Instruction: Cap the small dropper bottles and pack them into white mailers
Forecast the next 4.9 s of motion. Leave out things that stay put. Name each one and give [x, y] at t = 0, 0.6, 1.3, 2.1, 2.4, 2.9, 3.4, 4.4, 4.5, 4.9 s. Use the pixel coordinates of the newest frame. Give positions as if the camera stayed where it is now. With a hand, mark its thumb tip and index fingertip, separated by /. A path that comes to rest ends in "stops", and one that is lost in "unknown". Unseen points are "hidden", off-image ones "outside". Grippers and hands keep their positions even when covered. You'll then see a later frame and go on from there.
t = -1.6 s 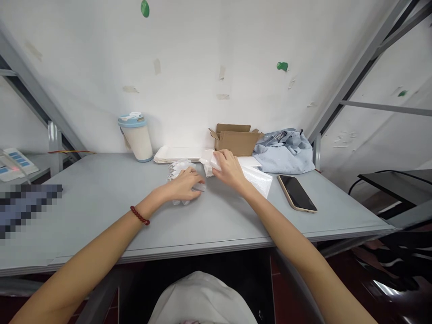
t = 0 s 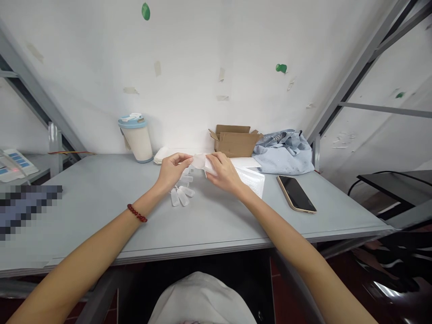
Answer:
white bubble mailer: [238, 176] [233, 171] [227, 179] [225, 181] [223, 167] [236, 171] stops
small translucent dropper bottle: [196, 161] [185, 151] [183, 150] [182, 149] [180, 146] [197, 160] [202, 165] hidden hidden hidden
small translucent dropper bottle: [183, 197] [183, 197] [183, 197] [183, 197] [183, 197] [183, 197] [183, 197] [183, 197] [183, 197] [187, 180]
left hand: [194, 158]/[193, 159] [178, 146]/[174, 143] [176, 146]/[171, 147] [177, 146]/[172, 147] [173, 142]/[170, 143] [197, 161]/[192, 155] [202, 167]/[201, 161] [175, 183]/[177, 177] [171, 189]/[176, 184] [178, 174]/[175, 175]
right hand: [208, 172]/[204, 157] [210, 172]/[207, 152] [221, 204]/[235, 171] [212, 192]/[215, 169] [217, 173]/[208, 157] [213, 173]/[205, 156] [212, 175]/[203, 159] [214, 176]/[210, 161] stops

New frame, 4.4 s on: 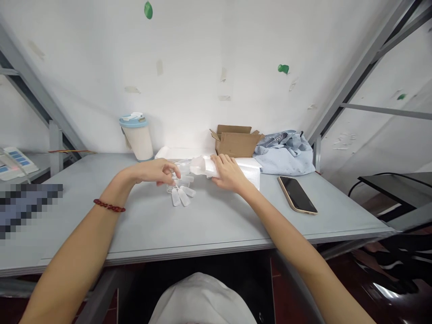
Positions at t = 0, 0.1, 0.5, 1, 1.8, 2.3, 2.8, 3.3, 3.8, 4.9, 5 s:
white bubble mailer: [235, 172] [235, 172] [235, 172] [231, 176] [231, 176] [224, 177] [223, 177] [227, 179] [230, 170] [223, 163] [224, 164]
small translucent dropper bottle: [184, 198] [184, 198] [188, 180] [196, 168] hidden hidden hidden hidden hidden hidden hidden
left hand: [176, 183]/[178, 177] [172, 189]/[177, 184] [179, 174]/[176, 175] [194, 169]/[191, 174] [194, 165]/[190, 160] [195, 165]/[186, 173] [189, 163]/[182, 170] [191, 169]/[198, 165] [200, 166]/[192, 175] [204, 166]/[203, 168] [204, 168]/[205, 163]
right hand: [214, 177]/[211, 161] [215, 177]/[211, 161] [215, 176]/[211, 162] [213, 178]/[209, 165] [211, 178]/[206, 163] [210, 173]/[202, 162] [209, 172]/[200, 161] [210, 173]/[205, 172] [211, 165]/[210, 158] [223, 166]/[220, 169] [223, 166]/[221, 169]

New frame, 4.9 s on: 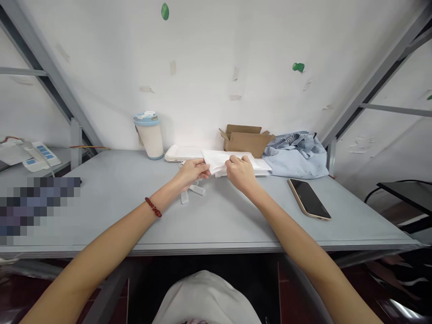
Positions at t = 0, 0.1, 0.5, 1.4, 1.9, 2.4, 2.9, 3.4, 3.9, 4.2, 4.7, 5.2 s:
white bubble mailer: [232, 163] [234, 164] [244, 163] [249, 160] stops
white bubble mailer: hidden hidden [195, 152] [195, 152] [197, 147] [191, 145] [205, 148] [226, 163] [224, 167] [226, 174] [232, 176] [246, 176]
left hand: [213, 165]/[213, 167] [214, 167]/[214, 162] [222, 176]/[222, 163] [179, 156]/[181, 158] [175, 151]/[177, 153] [162, 142]/[165, 146] [183, 146]/[185, 150] [190, 147]/[192, 149] [195, 157]/[195, 157] [202, 167]/[203, 160] [205, 171]/[203, 173] [203, 174]/[201, 177]
right hand: [232, 166]/[229, 169] [232, 166]/[230, 168] [243, 164]/[239, 167] [245, 166]/[239, 167] [242, 163]/[238, 166] [237, 164]/[236, 167] [224, 163]/[216, 153] [229, 164]/[220, 164] [219, 172]/[211, 169] [209, 183]/[206, 164] [208, 185]/[204, 160] [221, 172]/[214, 157]

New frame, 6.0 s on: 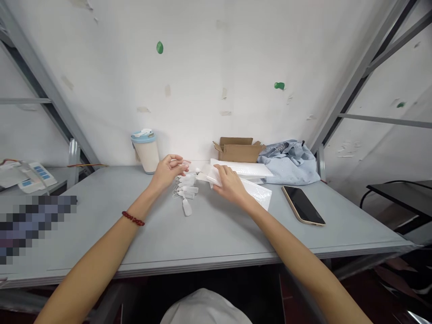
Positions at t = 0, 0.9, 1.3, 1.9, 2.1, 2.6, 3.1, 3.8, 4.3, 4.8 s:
small translucent dropper bottle: [187, 208] [187, 208] [186, 209] [196, 176] [196, 175] [199, 176] hidden hidden hidden hidden
left hand: [190, 165]/[183, 160] [185, 191]/[192, 187] [186, 218]/[194, 215] [195, 172]/[191, 172] [194, 169]/[190, 170] [198, 173]/[195, 173] [191, 168]/[197, 174] [190, 186]/[194, 180] stops

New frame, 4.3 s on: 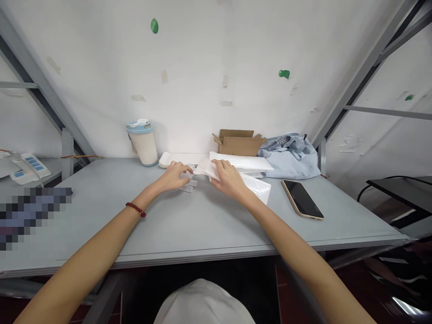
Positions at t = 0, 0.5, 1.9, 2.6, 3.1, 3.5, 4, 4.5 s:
white bubble mailer: [238, 182] [238, 182] [237, 183] [235, 183] [229, 182] [218, 185] [222, 183] [228, 183]
left hand: [190, 178]/[193, 174] [189, 177]/[192, 175] [189, 162]/[185, 160] [197, 173]/[196, 171] [198, 174]/[195, 170] [198, 181]/[193, 183] [193, 164]/[194, 168] [199, 178]/[201, 184]
right hand: [214, 178]/[211, 163] [214, 178]/[210, 164] [214, 178]/[210, 164] [212, 181]/[207, 167] [207, 184]/[200, 169] [201, 188]/[194, 174] [211, 178]/[203, 176] [204, 179]/[207, 181]

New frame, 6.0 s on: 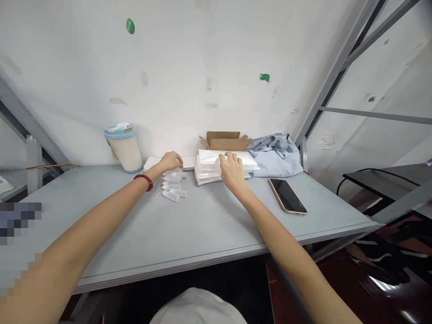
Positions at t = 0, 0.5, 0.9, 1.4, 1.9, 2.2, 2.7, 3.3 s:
white bubble mailer: [173, 162] [170, 160] [167, 153] [180, 165] [187, 154] [193, 160] [212, 187] [208, 191]
left hand: [182, 167]/[182, 166] [181, 165]/[183, 167] [167, 151]/[168, 152] [172, 166]/[176, 170] [160, 155]/[160, 151] [165, 165]/[167, 164] [185, 187]/[183, 189] [181, 185]/[170, 189]
right hand: [231, 167]/[221, 161] [231, 169]/[222, 162] [231, 168]/[223, 162] [206, 169]/[207, 148] [215, 164]/[209, 167] [213, 169]/[205, 168] [190, 199]/[189, 169] [191, 199]/[184, 183]

